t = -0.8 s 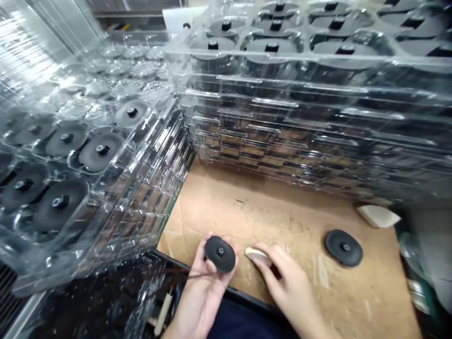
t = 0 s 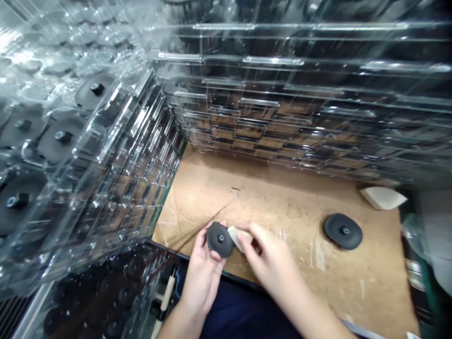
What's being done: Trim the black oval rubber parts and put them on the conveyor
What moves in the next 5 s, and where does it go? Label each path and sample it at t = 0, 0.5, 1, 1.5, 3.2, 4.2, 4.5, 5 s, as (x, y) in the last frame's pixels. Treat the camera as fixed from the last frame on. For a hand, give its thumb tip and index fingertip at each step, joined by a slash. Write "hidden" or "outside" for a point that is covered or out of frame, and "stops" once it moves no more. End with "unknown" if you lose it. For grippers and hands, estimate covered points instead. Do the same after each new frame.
black oval rubber part: (220, 240) (219, 239) (221, 247) (231, 274) outside hidden hidden hidden
white triangular sponge: (238, 237) (243, 258) (260, 262) (260, 259) (259, 252) stops
left hand: (218, 248)/(210, 225) (216, 247)/(211, 223) (214, 259)/(211, 230) (215, 299)/(215, 249) (297, 307)/(308, 316) outside/(333, 329) outside/(337, 331) unknown
right hand: (240, 246)/(231, 243) (245, 258)/(236, 255) (263, 260)/(257, 256) (261, 259)/(255, 251) outside outside unknown

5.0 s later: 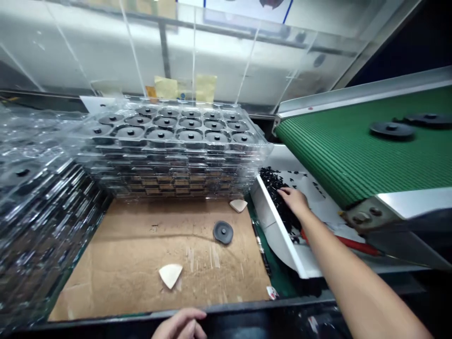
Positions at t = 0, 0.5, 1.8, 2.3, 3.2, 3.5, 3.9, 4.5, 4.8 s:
black oval rubber part: (284, 192) hidden (148, 311) (158, 308) (166, 311) (169, 328) (135, 308) (126, 293) (131, 290)

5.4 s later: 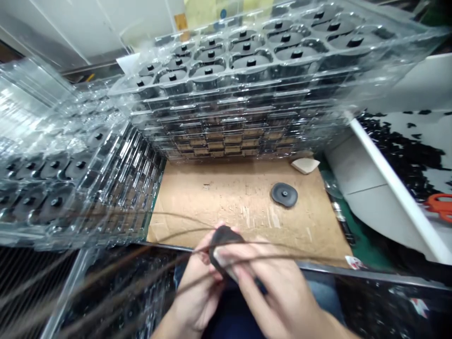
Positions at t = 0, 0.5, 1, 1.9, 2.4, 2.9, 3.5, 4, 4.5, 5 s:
white triangular sponge: (222, 257) (247, 253) (250, 243) (242, 240) (208, 226) hidden hidden (233, 249) (250, 237) (262, 227)
black oval rubber part: (227, 250) (234, 260) (228, 246) (210, 227) (213, 252) (222, 260) (234, 272) (232, 274) (229, 259) (227, 241)
left hand: (232, 268)/(222, 230) (231, 276)/(226, 227) (233, 262)/(215, 223) (206, 234)/(199, 210) (225, 250)/(221, 221) unknown
right hand: (233, 266)/(214, 255) (265, 266)/(246, 248) (258, 261)/(239, 251) (245, 239)/(236, 234) (229, 245)/(208, 235) (231, 250)/(211, 253) (249, 245)/(229, 240) (237, 258)/(218, 266) (239, 236)/(223, 240) (253, 232)/(240, 218)

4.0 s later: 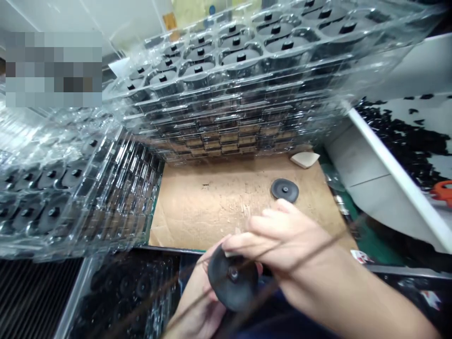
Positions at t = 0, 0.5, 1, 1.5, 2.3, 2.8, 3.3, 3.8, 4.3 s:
white triangular sponge: (232, 250) (249, 236) (262, 226) (219, 240) (210, 236) (243, 233) (269, 231) (227, 244) (264, 251)
black oval rubber part: (233, 276) (230, 260) (227, 242) (222, 237) (219, 258) (227, 268) (232, 262) (227, 252) (222, 241)
left hand: (222, 285)/(234, 242) (218, 266)/(225, 229) (227, 254)/(219, 222) (226, 257)/(207, 214) (222, 257)/(217, 225) (227, 262)/(230, 233) (228, 278)/(230, 229) (223, 267)/(224, 228) (213, 248)/(218, 221)
right hand: (236, 259)/(217, 269) (239, 236)/(222, 241) (253, 230)/(240, 217) (239, 249)/(219, 232) (225, 249)/(203, 237) (234, 268)/(212, 278) (267, 236)/(253, 222) (262, 256)/(234, 253) (266, 244)/(257, 239)

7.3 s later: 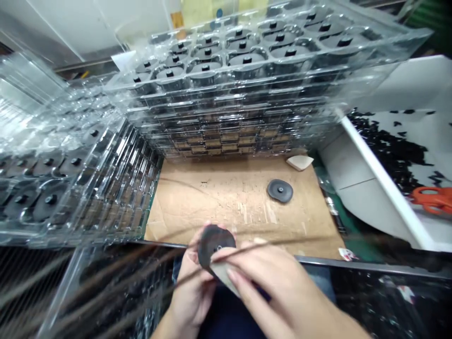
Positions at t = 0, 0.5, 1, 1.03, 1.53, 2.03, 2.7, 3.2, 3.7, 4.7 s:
white triangular sponge: (225, 273) (228, 235) (228, 238) (244, 230) (243, 239) (233, 250) (219, 266) (243, 240) (208, 252) (233, 214)
black oval rubber part: (216, 250) (230, 265) (230, 275) (230, 276) (233, 270) (225, 263) (217, 244) (231, 255) (229, 256) (226, 260)
right hand: (228, 265)/(207, 257) (253, 265)/(228, 251) (246, 251)/(223, 245) (253, 235)/(234, 228) (257, 245)/(236, 236) (250, 264)/(225, 263) (236, 260)/(214, 250) (253, 253)/(231, 241) (232, 245)/(210, 246) (251, 244)/(246, 236)

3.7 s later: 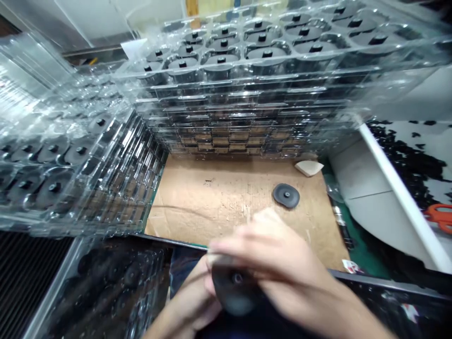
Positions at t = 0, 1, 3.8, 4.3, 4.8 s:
white triangular sponge: (214, 256) (238, 217) stops
black oval rubber part: hidden hidden hidden outside (232, 251)
right hand: (243, 254)/(218, 252) (258, 252)/(253, 243) unknown

